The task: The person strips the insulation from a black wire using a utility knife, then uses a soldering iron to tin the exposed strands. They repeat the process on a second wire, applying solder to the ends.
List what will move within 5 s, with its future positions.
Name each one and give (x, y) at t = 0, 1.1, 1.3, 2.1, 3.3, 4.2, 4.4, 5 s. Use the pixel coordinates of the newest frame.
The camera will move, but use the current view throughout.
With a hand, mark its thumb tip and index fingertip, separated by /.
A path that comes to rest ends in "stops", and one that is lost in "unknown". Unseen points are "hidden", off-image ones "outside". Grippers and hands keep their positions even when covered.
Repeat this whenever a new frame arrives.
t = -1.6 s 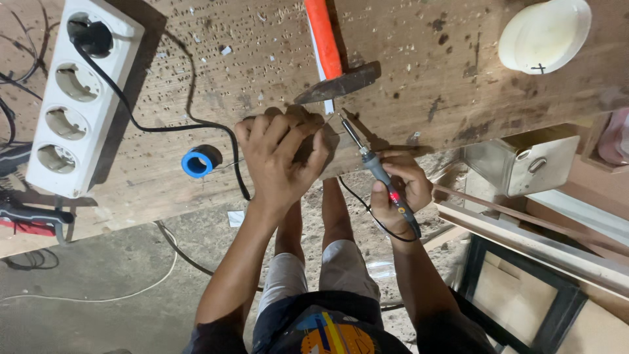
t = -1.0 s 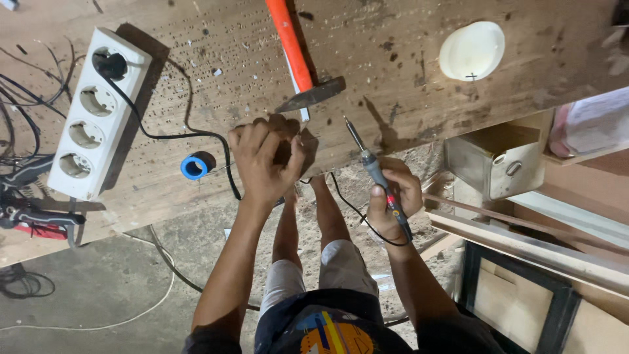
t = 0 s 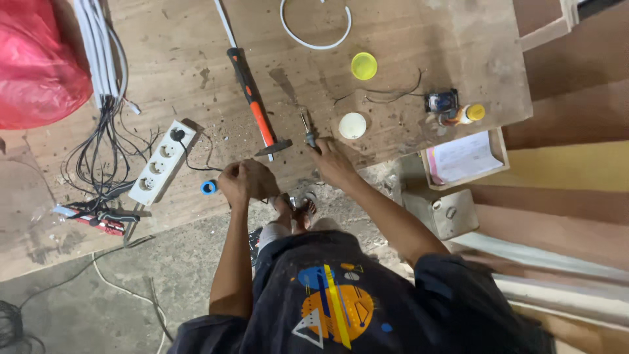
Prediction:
short black wire: (383, 91) (383, 91) (380, 86) outside outside (208, 344) (205, 341) (187, 341)
left hand: (242, 164)/(244, 165) (367, 147)/(365, 151) (367, 140)/(363, 145) (492, 36)/(493, 21) (152, 349)/(151, 349) (235, 322)/(237, 315) (230, 322)/(236, 312) (218, 311)/(221, 308)
right hand: (321, 163)/(308, 149) (412, 78)/(418, 73) (407, 71)/(414, 74) (491, 19)/(486, 33) (172, 349)/(171, 331) (232, 309)/(235, 307) (231, 306)/(237, 308) (218, 305)/(221, 307)

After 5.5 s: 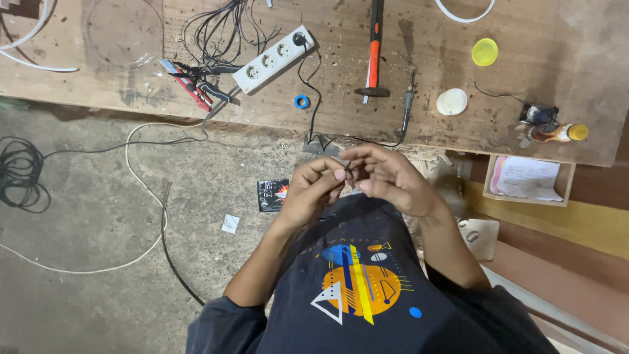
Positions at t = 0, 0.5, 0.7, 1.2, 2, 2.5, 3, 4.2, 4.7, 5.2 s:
short black wire: (347, 170) (375, 157) (391, 147) (425, 140) (529, 138) (536, 136) (517, 130) (456, 137) (451, 136) (464, 125)
left hand: (341, 171)/(344, 177) (373, 158)/(381, 157) (388, 151)/(391, 145) (421, 137)/(421, 138) (523, 134)/(518, 135) (534, 133)/(527, 137) (517, 129)/(511, 129) (454, 135)/(455, 139) (450, 136)/(450, 139) (465, 122)/(463, 128)
right hand: (361, 184)/(341, 162) (379, 154)/(374, 154) (396, 143)/(393, 142) (432, 143)/(423, 132) (542, 123)/(532, 123) (547, 125)/(532, 126) (531, 113)/(522, 114) (468, 122)/(469, 119) (438, 120)/(443, 114) (454, 116)/(456, 114)

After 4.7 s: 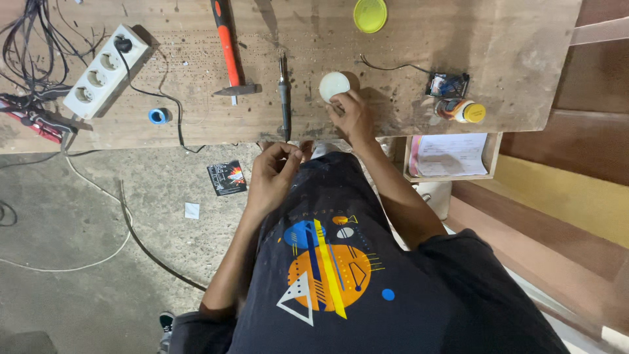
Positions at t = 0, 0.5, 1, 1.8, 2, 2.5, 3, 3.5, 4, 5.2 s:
short black wire: (299, 153) (301, 146) (323, 150) (306, 159) (308, 158) (309, 156) (325, 163) (327, 160) (330, 155) (332, 152)
left hand: (296, 154)/(299, 156) (299, 144)/(303, 148) (329, 150)/(327, 150) (312, 161)/(313, 161) (313, 161)/(313, 160) (316, 159)/(317, 157) (327, 168)/(327, 166) (327, 167)/(329, 164) (329, 162)/(330, 156) (331, 159)/(333, 155)
right hand: (328, 108)/(332, 101) (340, 104)/(342, 101) (364, 134)/(361, 129) (342, 147)/(345, 142) (336, 148)/(342, 143) (336, 147)/(344, 144) (352, 138)/(355, 137) (353, 138)/(351, 141) (356, 132)/(353, 135) (357, 126)/(350, 135)

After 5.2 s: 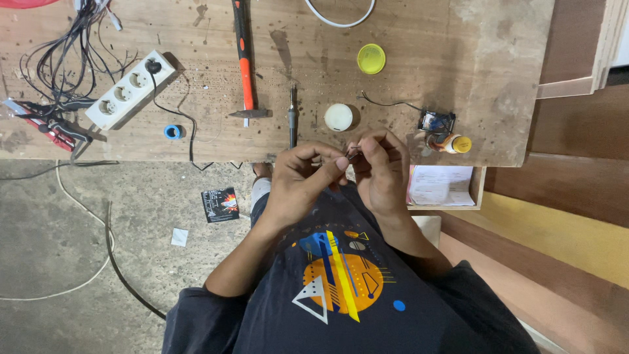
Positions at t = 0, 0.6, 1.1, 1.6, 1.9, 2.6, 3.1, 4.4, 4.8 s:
soldering iron: (292, 117) (292, 117) (292, 117) (292, 117) (292, 117) (282, 122) (244, 127) (206, 149) (208, 151)
short black wire: (347, 157) (343, 158) (299, 152) (291, 159) (295, 154) (226, 167) (215, 126) (146, 140) (150, 141)
left hand: (346, 163)/(347, 160) (341, 163)/(342, 162) (299, 148)/(303, 149) (290, 158)/(291, 161) (294, 155)/(295, 156) (241, 169)/(240, 171) (225, 125)/(221, 124) (163, 136)/(162, 133) (168, 136)/(166, 132)
right hand: (368, 138)/(361, 147) (366, 142)/(363, 146) (364, 109)/(361, 115) (342, 127)/(345, 126) (340, 130)/(349, 127) (282, 142)/(295, 129) (267, 149)/(258, 134) (243, 146)/(237, 137) (246, 148)/(240, 139)

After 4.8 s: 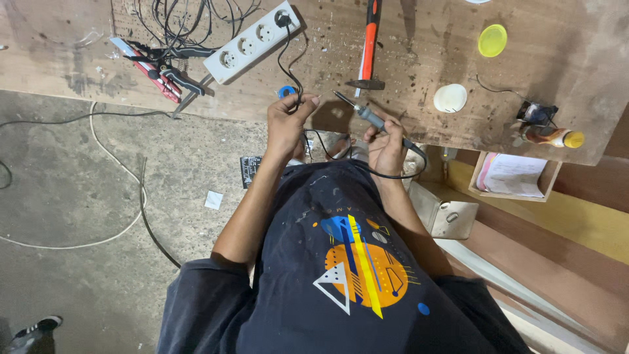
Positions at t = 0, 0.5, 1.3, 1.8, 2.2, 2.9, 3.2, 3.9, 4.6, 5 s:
soldering iron: (374, 119) (374, 120) (375, 121) (379, 124) (381, 125) (383, 124) (396, 119) (463, 104) (423, 136) (386, 152)
short black wire: (298, 101) (300, 101) (303, 99) (307, 101) (308, 101) (309, 100) (306, 89) (354, 94) (334, 117) (328, 133)
left hand: (319, 98)/(315, 93) (322, 97)/(317, 93) (324, 98)/(321, 93) (328, 100)/(324, 95) (331, 101)/(326, 96) (333, 97)/(329, 94) (325, 84)/(304, 67) (352, 92)/(367, 97) (337, 115)/(338, 116) (332, 121)/(332, 122)
right hand: (389, 119)/(379, 110) (390, 121)/(382, 111) (390, 123)/(381, 112) (392, 126)/(385, 116) (395, 126)/(390, 124) (393, 126)/(391, 121) (405, 122)/(401, 116) (436, 123)/(424, 97) (403, 141)/(411, 122) (387, 149)/(388, 130)

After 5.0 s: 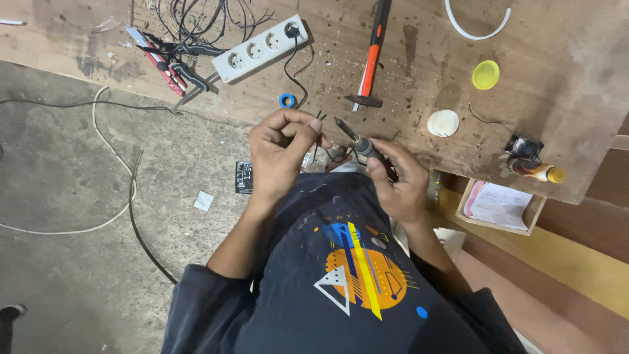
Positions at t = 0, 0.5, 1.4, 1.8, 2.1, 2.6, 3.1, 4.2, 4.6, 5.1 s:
short black wire: (317, 133) (309, 132) (315, 132) (319, 130) (323, 134) (324, 136) (325, 136) (326, 135) (327, 136) (331, 145)
left hand: (322, 122)/(323, 123) (314, 122)/(315, 123) (319, 121)/(320, 122) (322, 122)/(322, 122) (328, 124)/(330, 122) (329, 124)/(331, 122) (331, 125)/(332, 125) (332, 126)/(333, 125) (331, 130)/(331, 134) (331, 136)/(329, 142)
right hand: (373, 156)/(375, 139) (358, 156)/(362, 140) (364, 155)/(371, 143) (374, 155)/(374, 143) (374, 157)/(365, 148) (377, 158)/(366, 149) (376, 160)/(365, 153) (375, 161)/(372, 150) (377, 160)/(373, 149) (376, 160)/(379, 147)

